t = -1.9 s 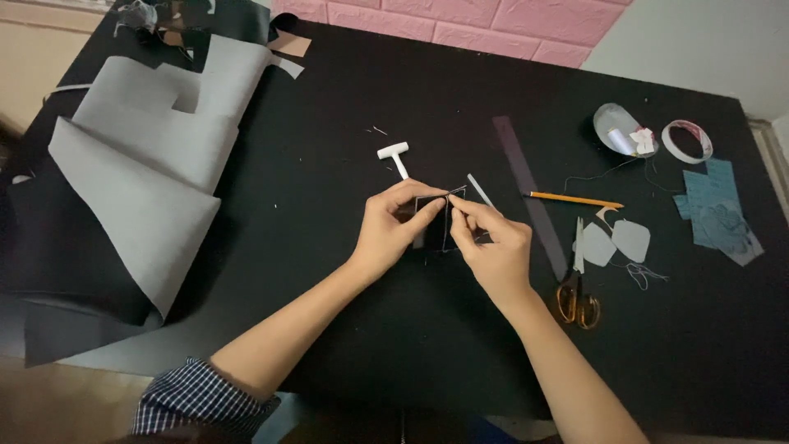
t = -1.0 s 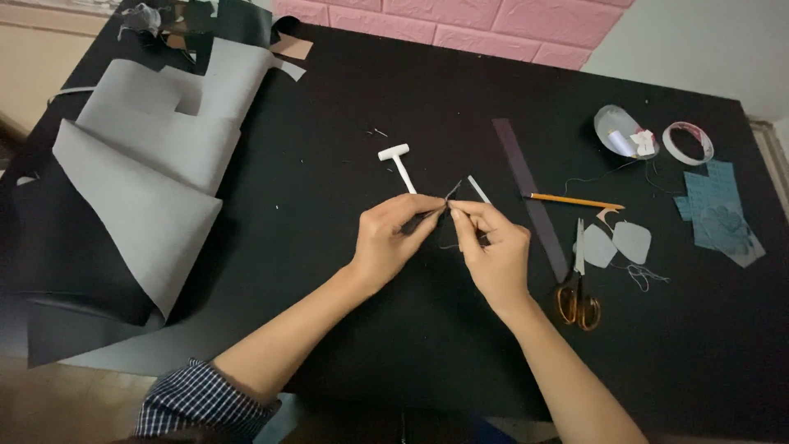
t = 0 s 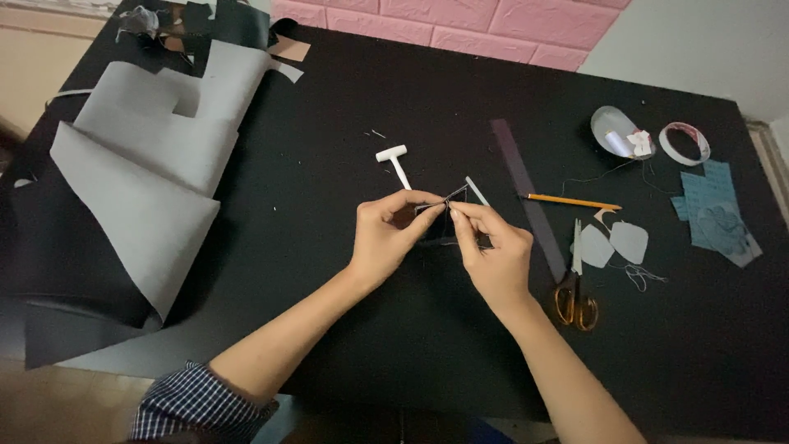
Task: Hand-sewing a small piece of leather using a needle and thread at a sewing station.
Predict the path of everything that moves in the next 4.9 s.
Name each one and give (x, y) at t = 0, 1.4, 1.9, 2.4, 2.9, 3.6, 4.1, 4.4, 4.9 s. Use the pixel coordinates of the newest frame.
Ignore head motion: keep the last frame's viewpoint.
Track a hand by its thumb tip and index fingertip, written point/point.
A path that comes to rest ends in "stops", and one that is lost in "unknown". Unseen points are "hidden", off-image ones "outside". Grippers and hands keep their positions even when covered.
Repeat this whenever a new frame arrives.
small black leather piece: (440, 220) (439, 208) (439, 211) (433, 206) (441, 223) (351, 151) (435, 218) (439, 220) (428, 208)
needle with grey thread: (448, 205) (444, 201) (446, 203) (441, 204) (445, 199) (377, 182) (463, 228) (477, 223) (433, 194)
left hand: (443, 209)/(446, 197) (440, 205)/(443, 191) (439, 202)/(442, 190) (435, 200)/(437, 189) (444, 213)/(450, 205) (333, 136)/(329, 131) (438, 205)/(438, 197) (442, 209)/(439, 198) (430, 191)/(428, 186)
right hand: (454, 210)/(446, 203) (434, 224)/(439, 214) (441, 220)/(448, 206) (439, 222)/(436, 222) (455, 211)/(443, 220) (447, 222)/(432, 212) (506, 192)/(493, 179) (544, 188)/(536, 179) (507, 184)/(497, 178)

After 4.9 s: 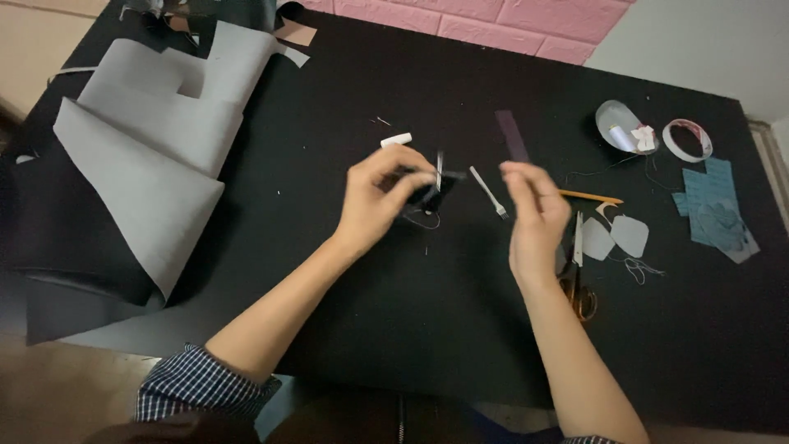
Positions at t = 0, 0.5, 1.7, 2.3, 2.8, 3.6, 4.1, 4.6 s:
small black leather piece: (434, 192) (441, 222) (447, 224) (443, 217) (438, 216) (430, 205) (425, 203) (443, 214)
needle with grey thread: (439, 179) (458, 212) (464, 209) (496, 187) (520, 192) (540, 192) (553, 191) (527, 213)
left hand: (436, 176)/(435, 171) (453, 211)/(457, 206) (450, 208)/(457, 204) (444, 195)/(444, 179) (433, 186)/(441, 180) (423, 175)/(431, 169) (422, 172)/(426, 164) (436, 192)/(445, 184)
right hand: (512, 171)/(503, 165) (461, 198)/(463, 215) (475, 193)/(473, 196) (584, 157)/(581, 161) (646, 171)/(644, 176) (697, 203)/(700, 202) (719, 210)/(729, 209) (586, 161)/(583, 160)

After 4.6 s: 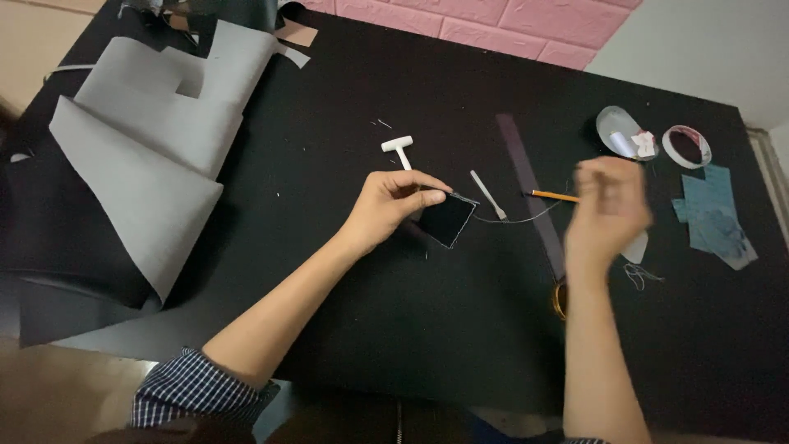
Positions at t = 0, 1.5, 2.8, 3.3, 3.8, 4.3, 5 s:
small black leather piece: (446, 218) (453, 238) (449, 245) (448, 243) (448, 250) (458, 239) (447, 249)
needle with grey thread: (530, 218) (468, 217) (465, 212) (464, 209) (461, 208) (477, 218) (493, 228)
left hand: (440, 196)/(449, 189) (459, 220)/(465, 210) (462, 211)/(466, 208) (458, 212)/(463, 203) (456, 214)/(459, 199) (466, 225)/(466, 216) (459, 220)/(460, 214)
right hand: (590, 167)/(587, 166) (474, 205)/(469, 213) (467, 208)/(464, 213) (472, 208)/(464, 210) (468, 210)/(461, 208) (480, 203)/(484, 169) (488, 189)/(492, 173)

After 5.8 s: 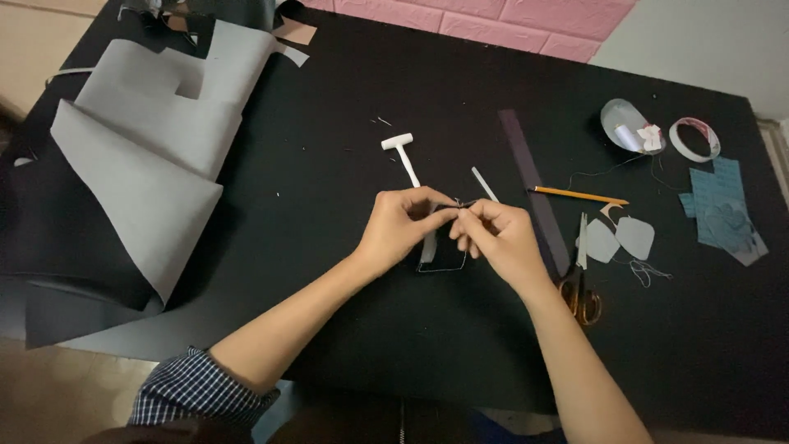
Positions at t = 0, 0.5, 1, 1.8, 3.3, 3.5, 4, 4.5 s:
small black leather piece: (444, 241) (434, 211) (420, 186) (334, 137) (448, 209) stops
needle with grey thread: (459, 207) (455, 190) (474, 165) (432, 176) (458, 195) stops
left hand: (456, 213)/(458, 204) (429, 184)/(426, 175) (418, 170)/(415, 162) (324, 118)/(317, 116) (450, 190)/(457, 183) (452, 191)/(459, 184) (454, 196)/(462, 188) (453, 202)/(459, 191)
right hand: (459, 213)/(456, 236) (460, 209)/(456, 225) (549, 169)/(542, 169) (577, 179)/(564, 174) (469, 207)/(465, 196) stops

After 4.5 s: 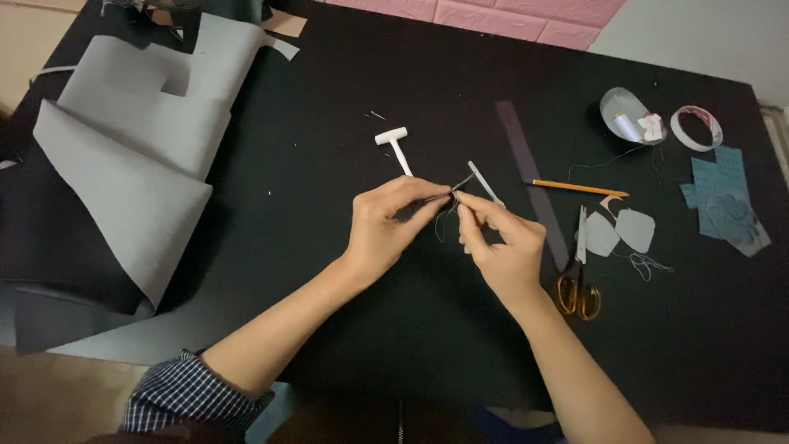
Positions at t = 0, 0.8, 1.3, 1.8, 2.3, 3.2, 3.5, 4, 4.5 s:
small black leather piece: (445, 207) (450, 218) (449, 212) (359, 133) (418, 177) (454, 227) (457, 226) (444, 227) (442, 240)
needle with grey thread: (452, 195) (457, 202) (454, 197) (394, 160) (423, 170) (465, 209) (470, 208) (500, 187) (532, 192)
left hand: (447, 200)/(453, 189) (445, 214)/(458, 206) (442, 208)/(453, 196) (344, 125)/(344, 118) (419, 167)/(416, 164) (447, 219)/(455, 216) (450, 218)/(458, 210) (443, 202)/(445, 185) (433, 206)/(445, 195)
right hand: (464, 207)/(456, 195) (463, 209)/(456, 204) (465, 207)/(457, 217) (457, 214)/(445, 217) (490, 195)/(478, 195) (474, 189)/(469, 196) (487, 189)/(486, 184) (593, 158)/(592, 153) (654, 170)/(658, 170)

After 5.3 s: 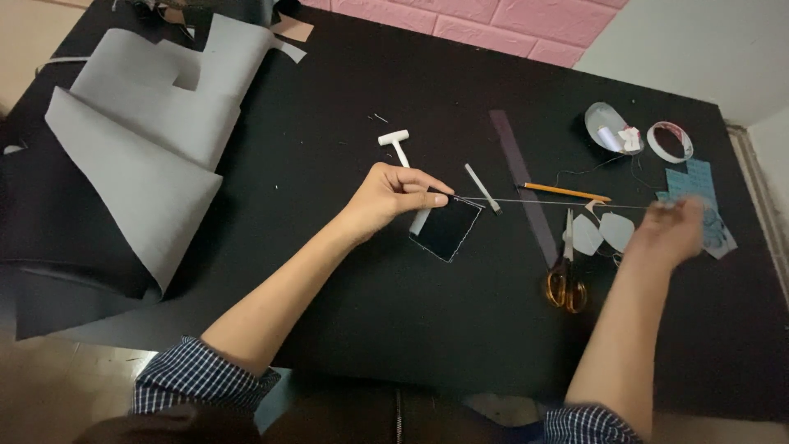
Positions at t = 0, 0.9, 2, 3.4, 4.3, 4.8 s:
small black leather piece: (446, 227) (444, 214) (454, 223) (442, 235) (440, 244) (444, 245)
needle with grey thread: (552, 203) (552, 212) (466, 203) (462, 205) (459, 201) (458, 200)
left hand: (444, 200)/(452, 192) (441, 195)/(449, 187) (453, 203)/(458, 197) (454, 204)/(453, 202) (450, 204)/(457, 207) (447, 206)/(451, 213)
right hand: (694, 204)/(698, 204) (681, 167)/(676, 169) (478, 199)/(473, 202) (467, 201)/(462, 206) (474, 208)/(460, 207) (472, 209)/(458, 203)

